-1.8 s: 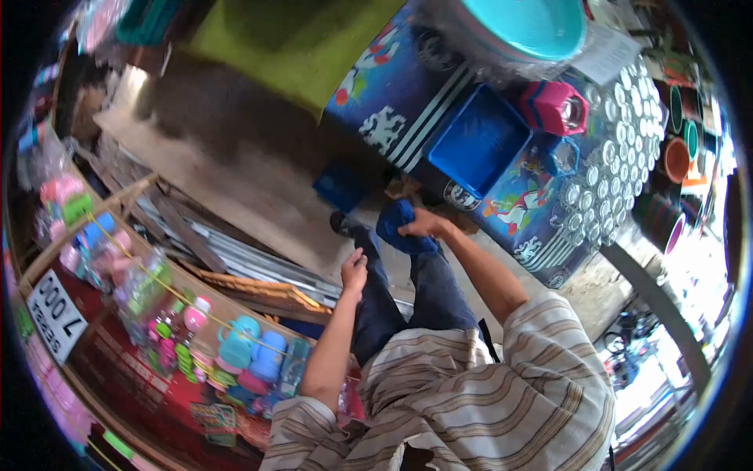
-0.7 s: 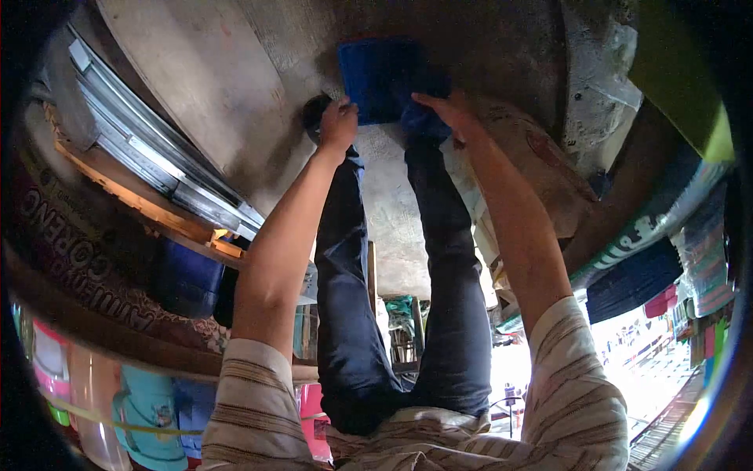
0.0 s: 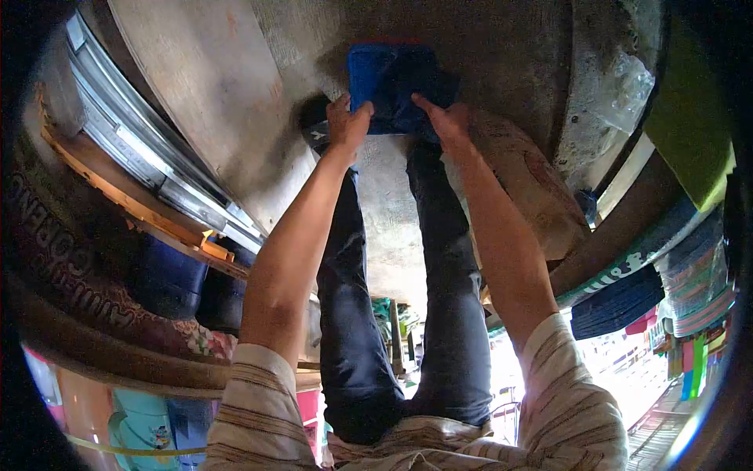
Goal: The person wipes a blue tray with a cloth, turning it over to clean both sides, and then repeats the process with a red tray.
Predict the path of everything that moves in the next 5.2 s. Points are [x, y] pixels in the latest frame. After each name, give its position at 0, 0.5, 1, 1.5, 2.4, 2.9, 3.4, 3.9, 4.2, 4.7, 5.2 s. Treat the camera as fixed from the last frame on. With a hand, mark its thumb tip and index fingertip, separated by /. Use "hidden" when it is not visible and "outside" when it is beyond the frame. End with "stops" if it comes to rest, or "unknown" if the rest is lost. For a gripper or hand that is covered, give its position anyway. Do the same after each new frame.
dark blue cloth: [421, 97] [467, 194] outside hidden hidden hidden outside hidden hidden hidden hidden
blue plastic tray: [388, 87] [409, 173] outside hidden outside hidden hidden hidden outside hidden hidden
left hand: [368, 108]/[360, 98] [371, 219]/[357, 196] outside unknown
right hand: [407, 98]/[440, 94] [464, 199]/[467, 181] outside unknown

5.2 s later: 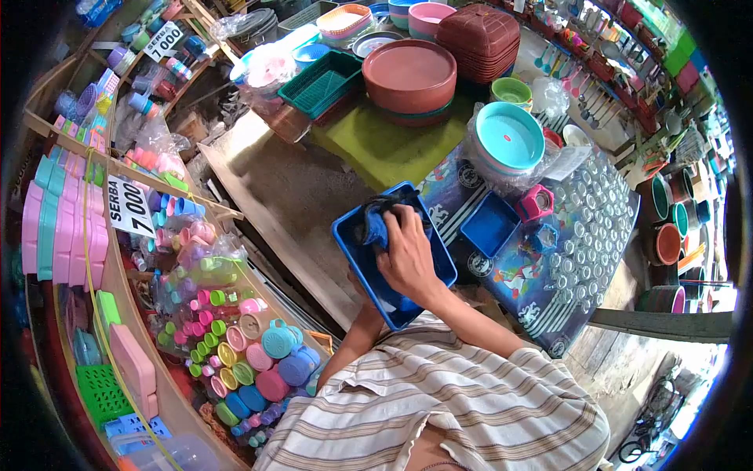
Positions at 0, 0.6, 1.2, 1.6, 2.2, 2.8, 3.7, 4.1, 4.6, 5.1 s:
dark blue cloth: [380, 224] [379, 309] [390, 303] [412, 250] [391, 286] [409, 263] [535, 276] [556, 263] [529, 247] [495, 285]
blue plastic tray: [392, 258] hidden hidden [386, 249] [388, 240] [395, 238] [497, 272] [469, 268] [467, 275] [465, 244]
right hand: [384, 249]/[386, 212] [398, 330]/[375, 303] [408, 327]/[384, 299] [436, 274]/[422, 239] [403, 317]/[383, 275] [430, 288]/[415, 249] [520, 280]/[539, 259] [550, 276]/[547, 262] [520, 276]/[544, 229] [482, 316]/[501, 270]

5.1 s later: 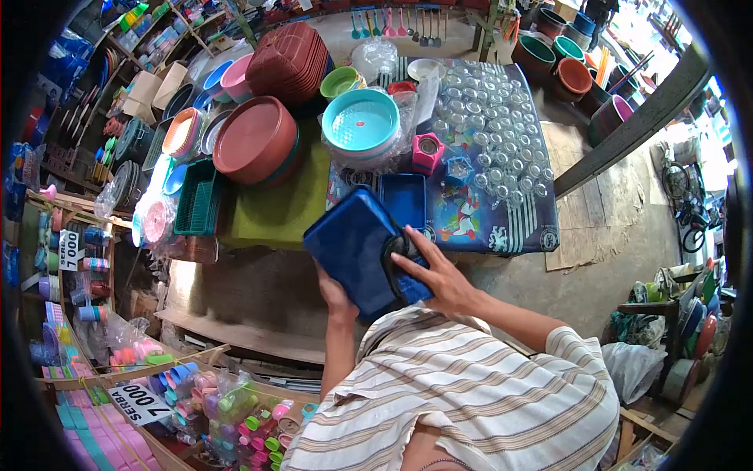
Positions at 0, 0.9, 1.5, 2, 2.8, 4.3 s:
dark blue cloth: [405, 268] [376, 259] [385, 227] [427, 205] [472, 217] [475, 218]
blue plastic tray: [362, 252] [415, 233] [376, 202] [426, 252] [426, 223] [432, 238]
left hand: [315, 256]/[338, 238] [377, 256]/[377, 236] [410, 245]/[398, 217] [432, 233]/[426, 211] [390, 207]/[418, 202] [404, 212]/[400, 213]
right hand: [421, 297]/[391, 257] [382, 286]/[361, 249] [392, 255]/[383, 207] [422, 225]/[426, 178] [472, 231]/[469, 196] [460, 226]/[460, 217]

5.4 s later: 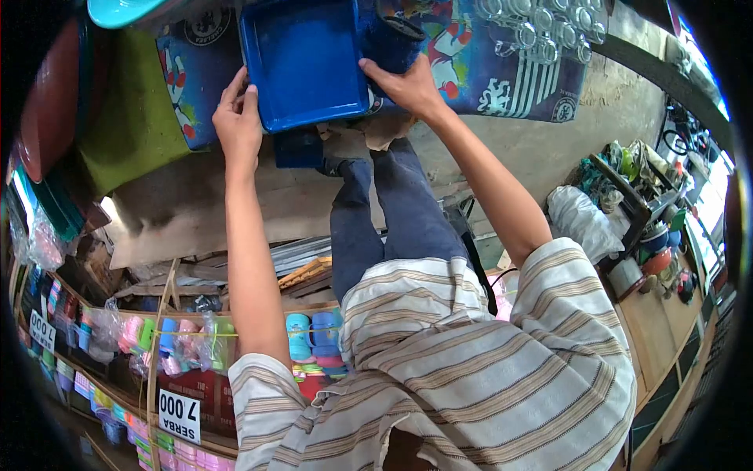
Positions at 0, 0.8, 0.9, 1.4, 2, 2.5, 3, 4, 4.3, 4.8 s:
dark blue cloth: [392, 42] [291, 152] [275, 181] [287, 172] [292, 140] [292, 139] [280, 161] [218, 351] [194, 391] [271, 456]
blue plastic tray: [299, 148] [299, 148] [299, 148] [299, 148] [302, 150] [300, 149] [297, 165] [254, 329] [255, 347] [249, 341]
left hand: [253, 87]/[246, 70] [302, 180]/[279, 170] [308, 192]/[289, 183] [307, 192]/[309, 185] [298, 169]/[301, 167] [295, 170]/[301, 168] [295, 186]/[302, 186] [266, 356]/[263, 338] [268, 396]/[256, 374] [288, 390]/[266, 373]
right hand: [361, 63]/[367, 59] [297, 160]/[294, 150] [282, 185]/[277, 176] [281, 187]/[285, 162] [288, 155]/[293, 132] [293, 151]/[293, 127] [280, 171]/[280, 154] [218, 357]/[214, 344] [210, 391]/[191, 392] [296, 452]/[265, 460]

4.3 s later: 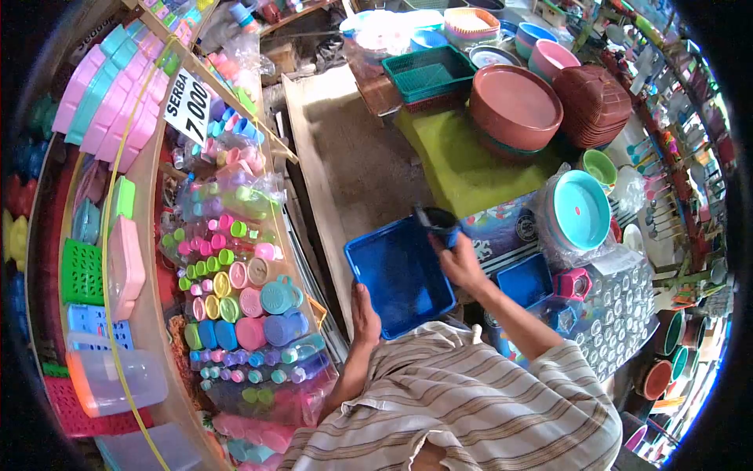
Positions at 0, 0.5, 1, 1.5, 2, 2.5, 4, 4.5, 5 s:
dark blue cloth: [439, 227] [357, 286] [375, 235] [323, 295] [317, 303] [369, 305] [345, 257] [325, 252] [322, 301]
blue plastic tray: [399, 277] [427, 277] [403, 288] [387, 256] [353, 238] [344, 250] [355, 260] [394, 266] [365, 255]
left hand: [356, 284]/[363, 272] [389, 308]/[393, 287] [352, 286]/[367, 261] [333, 280]/[356, 262] [306, 274]/[332, 257] [307, 260]/[331, 253] [315, 277]/[328, 258] [333, 283]/[343, 261] [324, 300]/[345, 282]
right hand: [437, 243]/[431, 221] [369, 322]/[339, 275] [382, 257]/[370, 210] [355, 330]/[315, 283] [345, 332]/[308, 291] [400, 324]/[355, 296] [369, 284]/[349, 236] [332, 279]/[326, 241] [338, 332]/[317, 289]

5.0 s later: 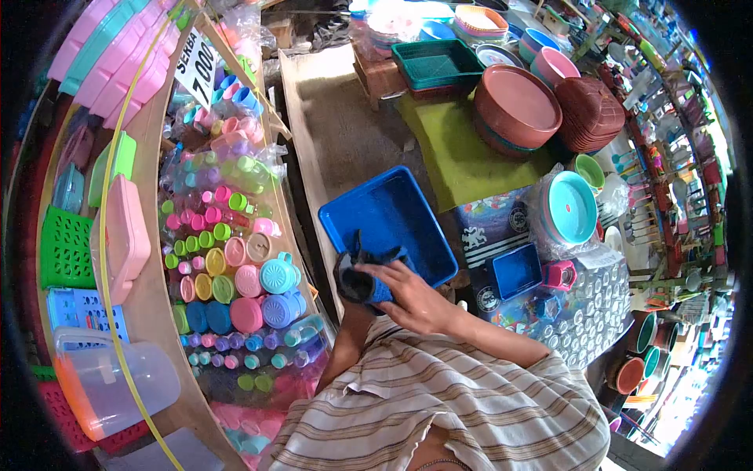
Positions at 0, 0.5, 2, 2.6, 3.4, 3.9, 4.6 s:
dark blue cloth: [366, 276] [371, 275] [401, 247] [409, 255] [481, 223] [471, 202] [384, 273]
blue plastic tray: [388, 232] [385, 228] [400, 236] [387, 229] [436, 248] [412, 247] [412, 234]
left hand: [350, 277]/[370, 258] [334, 263]/[363, 248] [362, 246]/[367, 229] [362, 241]/[355, 222] [376, 237]/[379, 226] [346, 246]/[361, 247] [340, 255]/[366, 245]
right hand: [381, 308]/[362, 263] [387, 305]/[371, 262] [406, 285]/[379, 247] [428, 270]/[418, 239] [466, 243]/[463, 227] [459, 210]/[461, 200] [392, 300]/[367, 265]

